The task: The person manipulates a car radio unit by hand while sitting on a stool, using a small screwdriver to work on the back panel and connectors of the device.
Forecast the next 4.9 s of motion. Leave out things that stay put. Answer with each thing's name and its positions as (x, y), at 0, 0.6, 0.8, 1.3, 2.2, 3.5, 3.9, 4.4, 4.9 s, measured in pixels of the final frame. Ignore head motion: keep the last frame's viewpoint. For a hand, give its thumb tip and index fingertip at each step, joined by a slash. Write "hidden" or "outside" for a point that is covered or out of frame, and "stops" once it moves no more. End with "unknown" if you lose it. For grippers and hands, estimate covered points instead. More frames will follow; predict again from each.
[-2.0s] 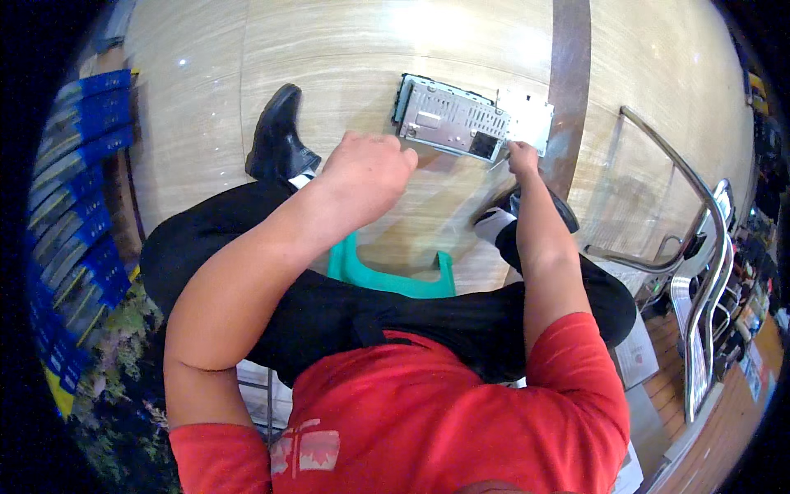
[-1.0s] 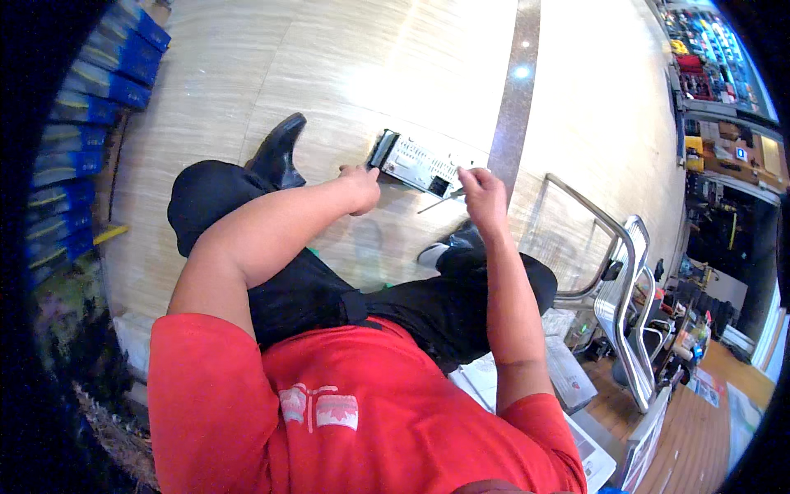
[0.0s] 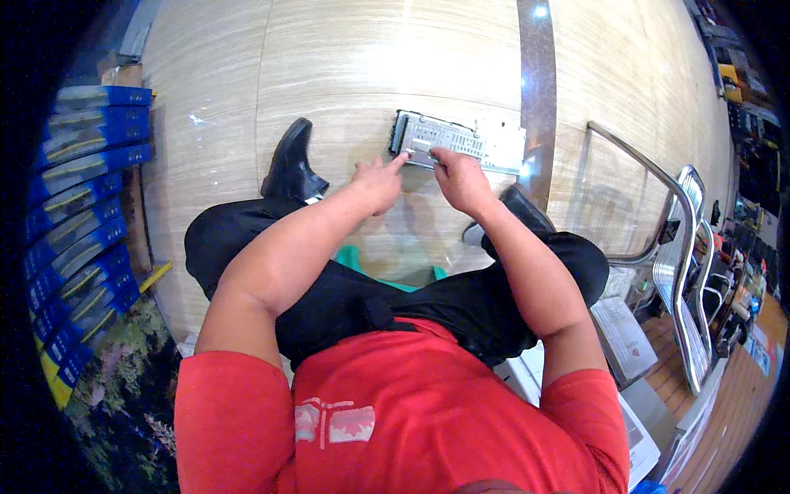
right hand: (438, 165)/(435, 155) (434, 168)/(435, 159) (433, 169)/(435, 161) (428, 167)/(442, 171) (426, 169)/(425, 157) (430, 160)/(430, 153) (433, 156)/(435, 148) (432, 156)/(433, 150) (427, 161)/(427, 152)

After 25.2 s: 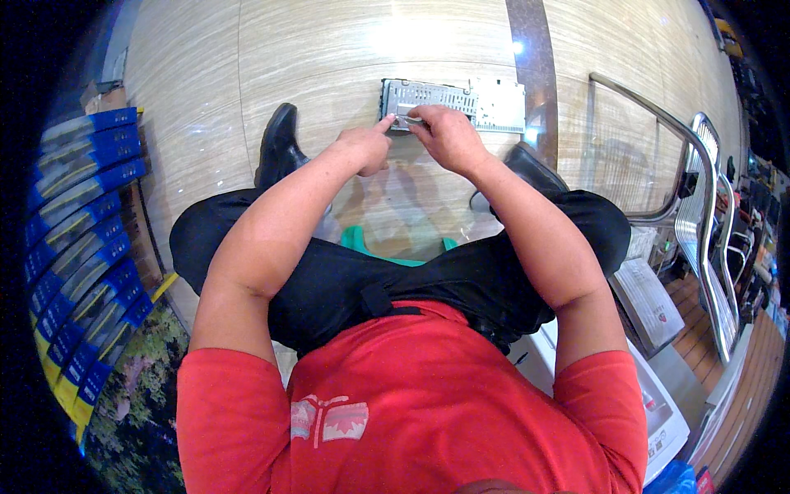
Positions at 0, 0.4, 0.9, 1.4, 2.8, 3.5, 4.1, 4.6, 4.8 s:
right hand: (412, 127)/(412, 121) (412, 128)/(411, 120) (418, 127)/(418, 121) (426, 113)/(428, 109) (417, 124)/(412, 117) (409, 131)/(410, 122) (413, 128)/(412, 122) (408, 128)/(418, 119) (412, 126)/(423, 119)

